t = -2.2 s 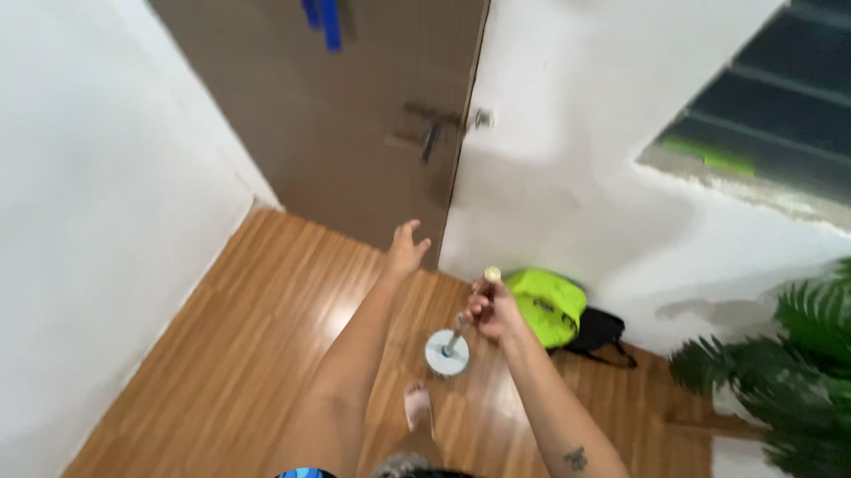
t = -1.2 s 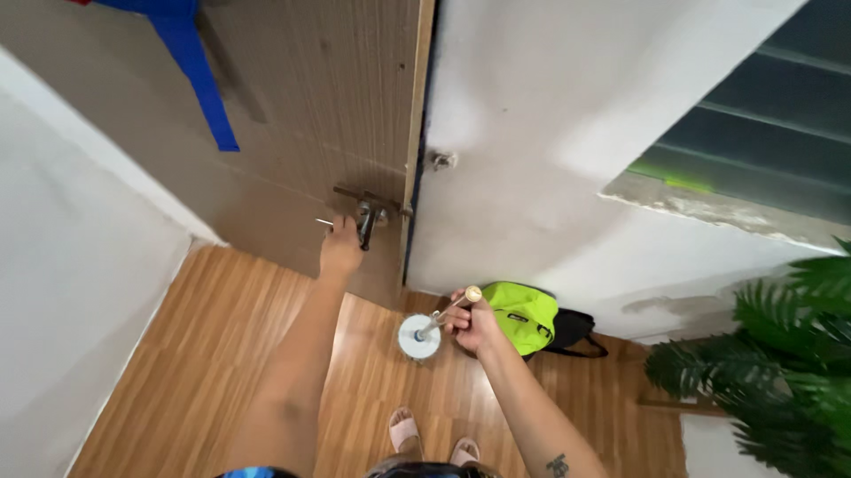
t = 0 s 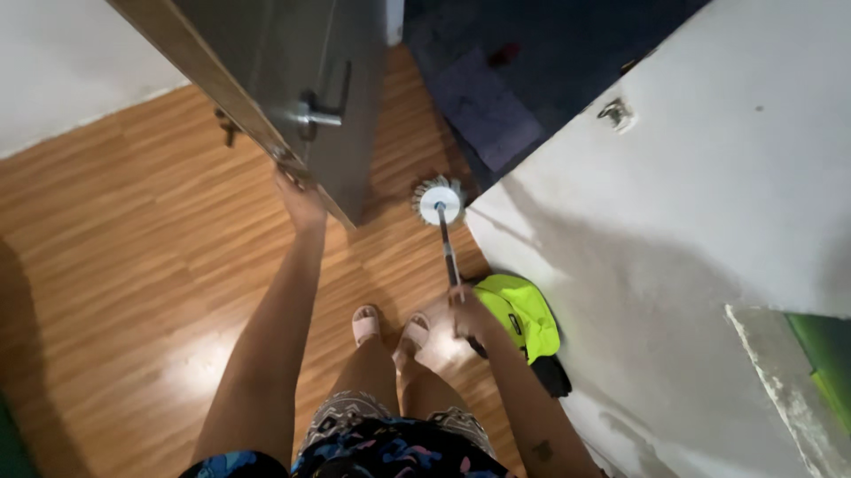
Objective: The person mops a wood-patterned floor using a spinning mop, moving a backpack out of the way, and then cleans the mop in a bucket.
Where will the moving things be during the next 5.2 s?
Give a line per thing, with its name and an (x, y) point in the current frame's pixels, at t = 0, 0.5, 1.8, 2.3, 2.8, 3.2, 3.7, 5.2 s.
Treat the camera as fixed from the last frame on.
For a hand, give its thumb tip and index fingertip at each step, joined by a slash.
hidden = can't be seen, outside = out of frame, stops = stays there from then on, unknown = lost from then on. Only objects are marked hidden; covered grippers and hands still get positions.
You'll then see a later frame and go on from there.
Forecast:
spin mop with round white head: (440, 208) (424, 189) (411, 52) (440, 144) (433, 166) (440, 172) (429, 218) (383, 186)
brown door with metal handle: (293, 86) (250, 84) (228, 40) (228, 40) (228, 40) (237, 52) (306, 80) (539, 87)
left hand: (310, 173)/(278, 152) (342, 231)/(308, 210) (388, 221)/(388, 214) (343, 225)/(342, 218) (282, 180)/(245, 148) (302, 179)/(280, 151) (358, 179)/(328, 155) (332, 251)/(331, 243)
right hand: (451, 308)/(451, 296) (467, 310)/(468, 283) (445, 158)/(445, 159) (413, 242)/(426, 223) (377, 253)/(386, 243) (396, 230)/(403, 224) (439, 356)/(443, 334) (438, 291)/(438, 277)

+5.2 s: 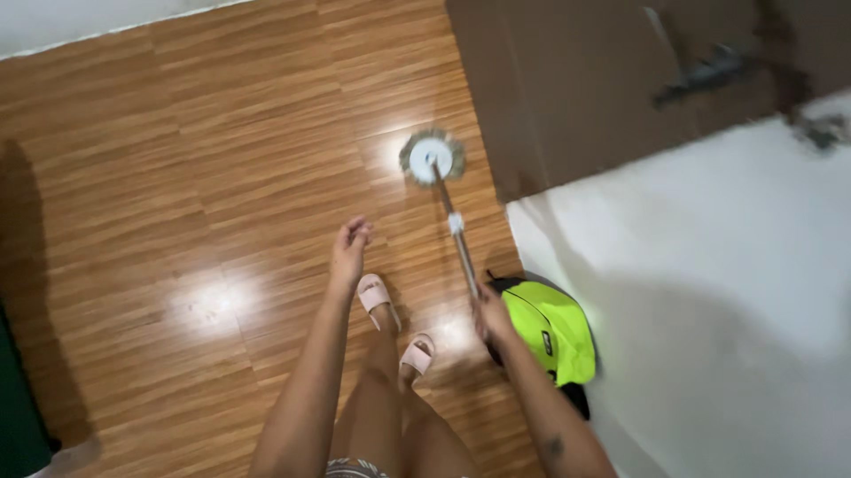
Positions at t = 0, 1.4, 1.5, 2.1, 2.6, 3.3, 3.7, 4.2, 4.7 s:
spin mop with round white head: (432, 163) outside outside outside outside outside outside outside outside
left hand: (363, 230)/(362, 220) (325, 96)/(328, 111) (324, 88)/(329, 99) (308, 91)/(314, 93) (289, 121)/(294, 122) (278, 123)/(285, 124) (229, 151)/(237, 153) (260, 114)/(267, 112) (290, 101)/(297, 101)
right hand: (473, 296)/(474, 279) (414, 49)/(423, 41) (405, 48)/(412, 37) (393, 45)/(405, 38) (294, 100)/(303, 76) (374, 85)/(390, 73) (314, 129)/(327, 114) (341, 64)/(355, 50) (321, 100)/(338, 83)

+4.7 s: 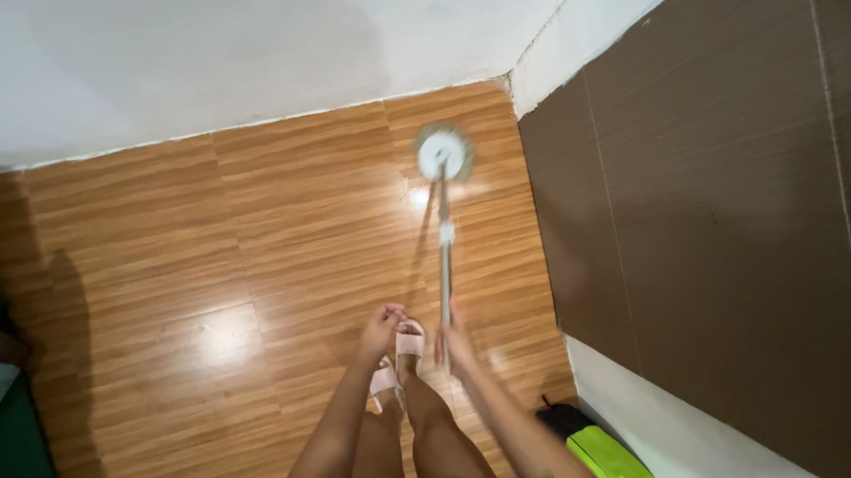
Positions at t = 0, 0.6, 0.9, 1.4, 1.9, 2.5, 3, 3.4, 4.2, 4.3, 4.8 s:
spin mop with round white head: (441, 158) (412, 129) (416, 181) (427, 226) (439, 271) (467, 265) (457, 378) (488, 312) (474, 359) (479, 348) (377, 377)
left hand: (400, 307)/(405, 303) (395, 305)/(400, 302) (391, 333)/(397, 330) (374, 390)/(382, 386) (385, 424)/(390, 412) (370, 444)/(376, 432) (390, 463)/(396, 456) (390, 462)/(397, 454) outside/(349, 471) (344, 475)/(352, 465) (337, 458)/(343, 447)
right hand: (442, 327)/(454, 297) (428, 269)/(436, 245) (420, 336)/(433, 310) (400, 334)/(416, 313) (407, 411)/(421, 385) (454, 370)/(460, 355) outside (467, 421)/(470, 404) (436, 467)/(444, 447) (429, 451)/(442, 434) outside

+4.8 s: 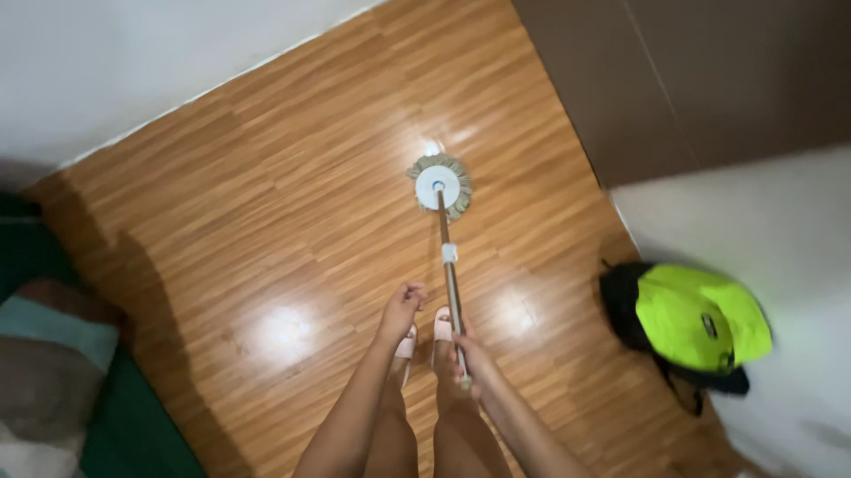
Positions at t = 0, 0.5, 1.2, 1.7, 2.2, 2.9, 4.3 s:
spin mop with round white head: (439, 190) (391, 67) outside (186, 68) (35, 133) outside (283, 81)
left hand: (421, 289)/(425, 282) (390, 260)/(392, 250) (324, 188)/(326, 183) (279, 165)/(279, 158) (159, 232)/(159, 224) (87, 282)/(89, 276) (276, 257)/(278, 251)
right hand: (455, 334)/(461, 311) (438, 156)/(440, 144) (371, 131)/(382, 115) (282, 187)/(286, 180) (174, 211)/(176, 192) (70, 235)/(72, 216) (355, 201)/(359, 179)

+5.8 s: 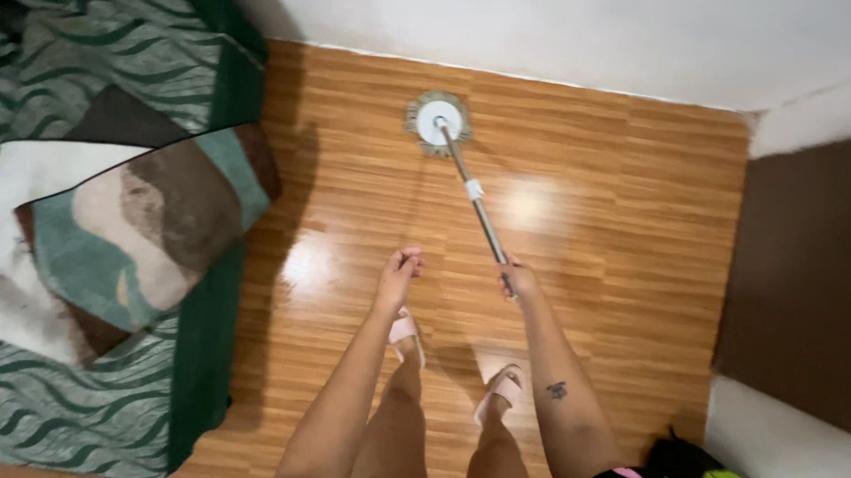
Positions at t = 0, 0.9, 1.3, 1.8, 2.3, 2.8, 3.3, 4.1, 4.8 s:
spin mop with round white head: (440, 125) (628, 256) (653, 183) (586, 252) (596, 184) (567, 258) (569, 166) (544, 168) (462, 221)
left hand: (413, 257)/(417, 251) (554, 344)/(555, 336) (508, 333)/(510, 323) (504, 323)/(507, 315) (536, 350)/(533, 365) (570, 387)/(576, 373) (530, 369)/(540, 388) (490, 384)/(488, 399) (446, 352)/(445, 357)
right hand: (498, 264)/(499, 244) (610, 396)/(610, 379) (621, 285)/(624, 272) (597, 404)/(596, 386) (583, 302)/(587, 284) (581, 400)/(581, 367) (578, 267)/(574, 275) (560, 264)/(561, 259) (496, 361)/(498, 339)

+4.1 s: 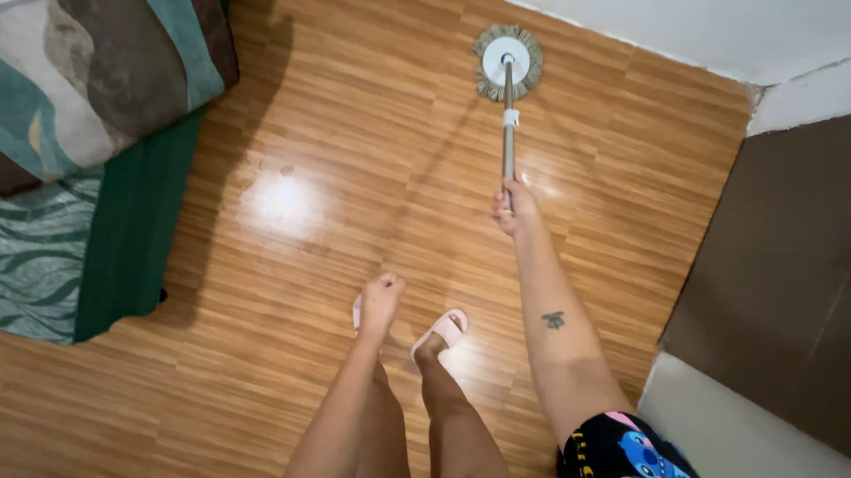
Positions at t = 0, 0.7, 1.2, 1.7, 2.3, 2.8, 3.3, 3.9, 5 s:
spin mop with round white head: (507, 62) (407, 107) (384, 18) (332, 55) (327, 51) outside (211, 14) outside (332, 3)
left hand: (401, 279)/(397, 293) (362, 239)/(357, 242) (300, 203)/(291, 220) (308, 190)/(315, 212) (358, 208)/(365, 212) (310, 170)/(317, 175) (293, 160)/(297, 165) (243, 136)/(249, 139) (279, 139)/(284, 142)
right hand: (509, 179)/(511, 174) (417, 262)/(425, 243) (374, 177)/(388, 160) (367, 208)/(368, 193) (379, 226)/(378, 209) (331, 124)/(338, 109) (304, 181)/(310, 158) (268, 105)/(279, 81) (330, 198)/(341, 198)

